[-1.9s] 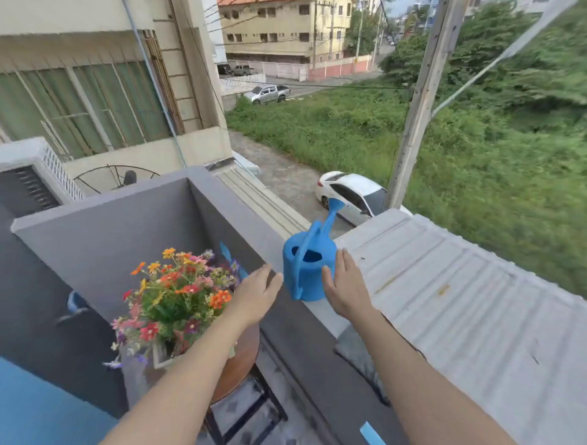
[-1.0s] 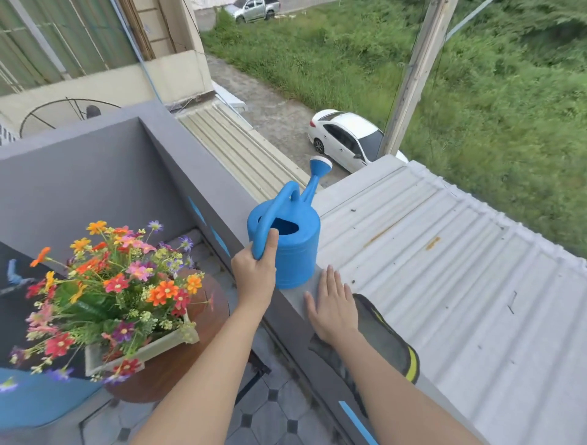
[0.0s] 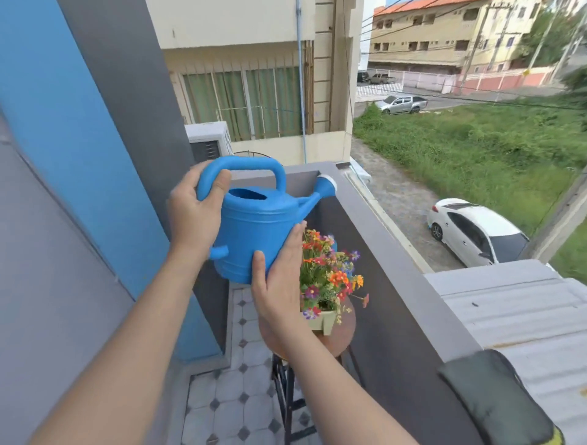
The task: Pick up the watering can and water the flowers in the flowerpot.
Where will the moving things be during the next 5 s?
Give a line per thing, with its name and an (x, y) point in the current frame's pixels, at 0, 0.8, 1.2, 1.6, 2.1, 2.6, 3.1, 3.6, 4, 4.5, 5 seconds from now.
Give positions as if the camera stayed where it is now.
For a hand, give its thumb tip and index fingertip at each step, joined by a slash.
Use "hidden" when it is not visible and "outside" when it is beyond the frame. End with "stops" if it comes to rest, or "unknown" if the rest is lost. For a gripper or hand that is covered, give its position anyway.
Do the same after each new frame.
blue watering can: (257, 229) (189, 251) (189, 247) (164, 256) (200, 247) (202, 258) (204, 259) (198, 236) (166, 252) (192, 231) (197, 237)
left hand: (224, 167)/(223, 160) (202, 166)/(208, 165) (205, 149)/(207, 159) (198, 159)/(198, 164) (228, 158)/(229, 162) (238, 170)/(238, 171) (241, 169)/(240, 172) (210, 147)/(210, 149) (196, 161)/(199, 165) (206, 144)/(206, 148) (217, 153)/(220, 157)
right hand: (257, 249)/(294, 224) (189, 270)/(250, 247) (188, 266)/(251, 238) (161, 282)/(231, 250) (196, 271)/(259, 243) (196, 283)/(259, 254) (197, 286)/(261, 257) (199, 256)/(251, 224) (163, 276)/(228, 243) (193, 251)/(243, 218) (190, 253)/(244, 227)

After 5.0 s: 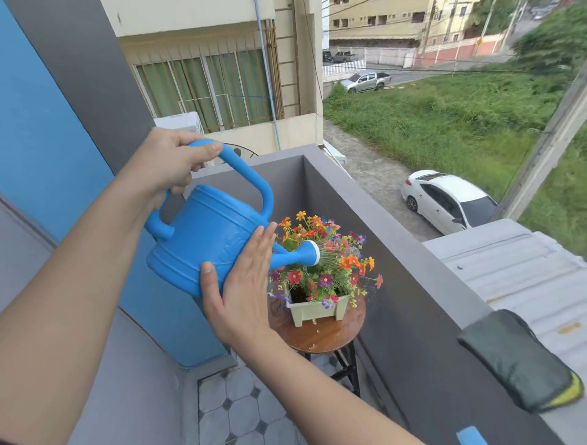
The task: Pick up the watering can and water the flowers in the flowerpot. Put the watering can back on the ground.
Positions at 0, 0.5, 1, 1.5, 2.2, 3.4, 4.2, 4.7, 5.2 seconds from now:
blue watering can: (209, 239) (178, 236) (172, 213) (181, 218) (167, 215) (183, 206) (190, 243) (180, 281) (193, 368)
left hand: (219, 141)/(221, 146) (196, 151)/(199, 157) (163, 127)/(169, 132) (170, 132)/(176, 135) (173, 132)/(176, 136) (171, 119)/(170, 126) (152, 165)/(155, 171) (123, 255)/(123, 273) (165, 373)/(171, 395)
right hand: (208, 259)/(260, 222) (147, 267)/(208, 233) (128, 244)/(202, 215) (130, 249)/(205, 222) (132, 239)/(196, 220) (161, 230)/(218, 202) (171, 258)/(220, 224) (175, 303)/(204, 265) (196, 375)/(210, 345)

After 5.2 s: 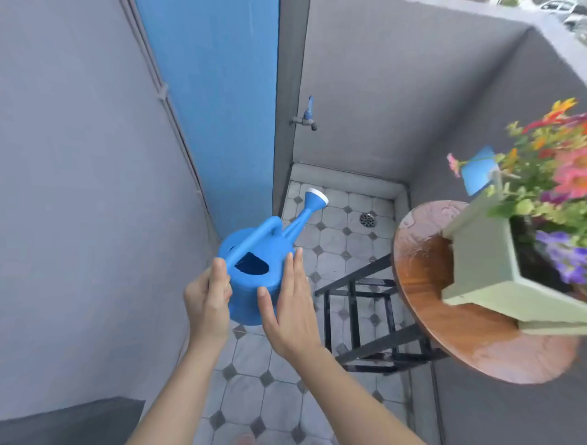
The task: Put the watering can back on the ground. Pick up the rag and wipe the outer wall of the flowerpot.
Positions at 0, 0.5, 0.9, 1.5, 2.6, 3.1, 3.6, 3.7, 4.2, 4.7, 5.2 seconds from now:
blue watering can: (255, 271) (260, 305) (262, 306) (309, 344) stops
dark grey and yellow rag: outside outside outside outside outside outside outside outside (466, 416) (433, 332) (462, 332)
pale green flowerpot with colorful flowers: (527, 239) (527, 239) (527, 239) (527, 239) (527, 239) (527, 239) (527, 239) (527, 239) (527, 239) (485, 216) (505, 207)
left hand: (219, 264)/(215, 298) (244, 314)/(244, 324) (249, 323)/(251, 329) (217, 293)/(222, 273) outside outside outside unknown
right hand: (262, 290)/(289, 252) (264, 317)/(276, 294) (268, 319)/(277, 300) (249, 298)/(268, 269) unknown

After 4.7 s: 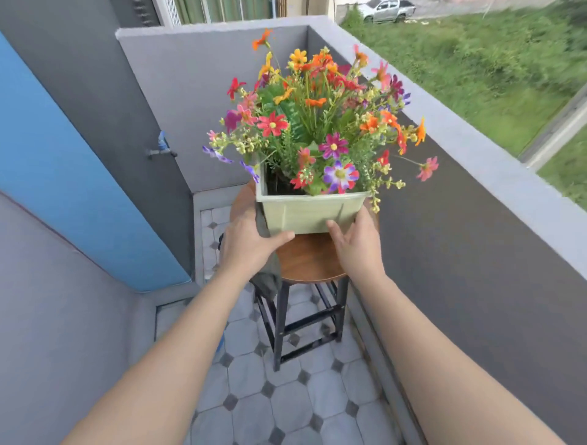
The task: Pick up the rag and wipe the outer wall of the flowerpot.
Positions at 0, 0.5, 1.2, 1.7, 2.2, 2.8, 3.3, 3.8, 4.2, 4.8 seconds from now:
dark grey and yellow rag: (264, 268) (262, 253) hidden hidden hidden hidden hidden hidden hidden hidden
pale green flowerpot with colorful flowers: (312, 170) (311, 153) hidden hidden hidden hidden hidden hidden hidden hidden
left hand: (293, 230)/(266, 196) (284, 200)/(258, 188) unknown
right hand: (330, 221)/(345, 205) (339, 198)/(353, 194) unknown

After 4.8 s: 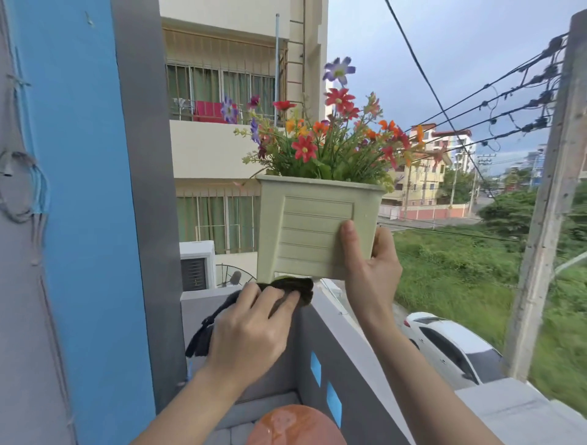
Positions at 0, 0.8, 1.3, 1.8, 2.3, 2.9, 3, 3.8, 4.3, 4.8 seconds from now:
dark grey and yellow rag: (252, 303) (282, 226) (307, 214) (269, 274) (251, 227) (239, 337) (249, 291) (268, 242) (266, 229) (247, 253)
pale green flowerpot with colorful flowers: (321, 186) (304, 206) (294, 201) (308, 199) (313, 200) (337, 200) (333, 205) (335, 197) (321, 209) (314, 210)
left hand: (278, 299)/(291, 292) (297, 220)/(314, 215) (322, 205)/(331, 213) (287, 278)/(301, 272) (274, 238)/(276, 228) (246, 287)/(239, 309) (233, 253)/(242, 270) (279, 250)/(286, 229) (258, 229)/(262, 200) (238, 231)/(247, 223)
right hand: (349, 223)/(356, 247) (339, 241)/(355, 265) (326, 242)/(344, 265) (341, 237)/(354, 259) (349, 235)/(355, 254) (366, 237)/(371, 258) (362, 243)/(368, 265) (375, 237)/(366, 227) (364, 248)/(354, 239) (358, 249)/(349, 240)

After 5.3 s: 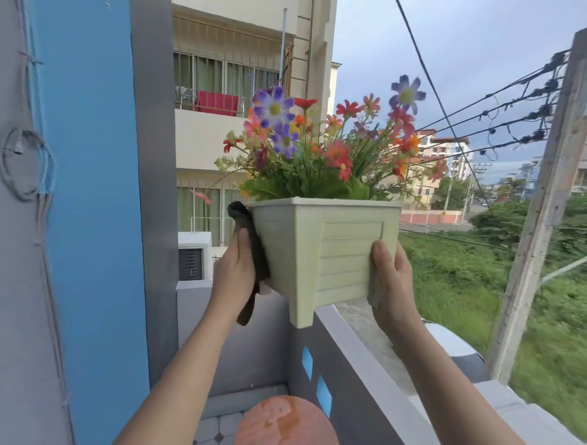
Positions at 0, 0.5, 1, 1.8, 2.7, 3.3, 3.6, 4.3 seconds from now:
dark grey and yellow rag: (251, 252) (243, 227) (245, 223) (247, 253) (270, 240) (253, 248) (274, 240) (261, 240)
pale green flowerpot with colorful flowers: (321, 209) (308, 190) (299, 194) (309, 171) (326, 176) (326, 197) (335, 195) (328, 213)
left hand: (246, 227)/(258, 226) (267, 220)/(255, 204) (262, 221)/(234, 193) (254, 273)/(259, 248) (265, 255)/(265, 234) (248, 223)/(271, 226) (262, 238)/(281, 246) (250, 235)/(257, 226)
right hand: (373, 240)/(358, 230) (369, 227)/(336, 237) (337, 224)/(326, 216) (321, 218)/(346, 197) (340, 221)/(359, 201) (351, 248)/(352, 223) (366, 245)/(358, 228) (364, 259)/(352, 247)

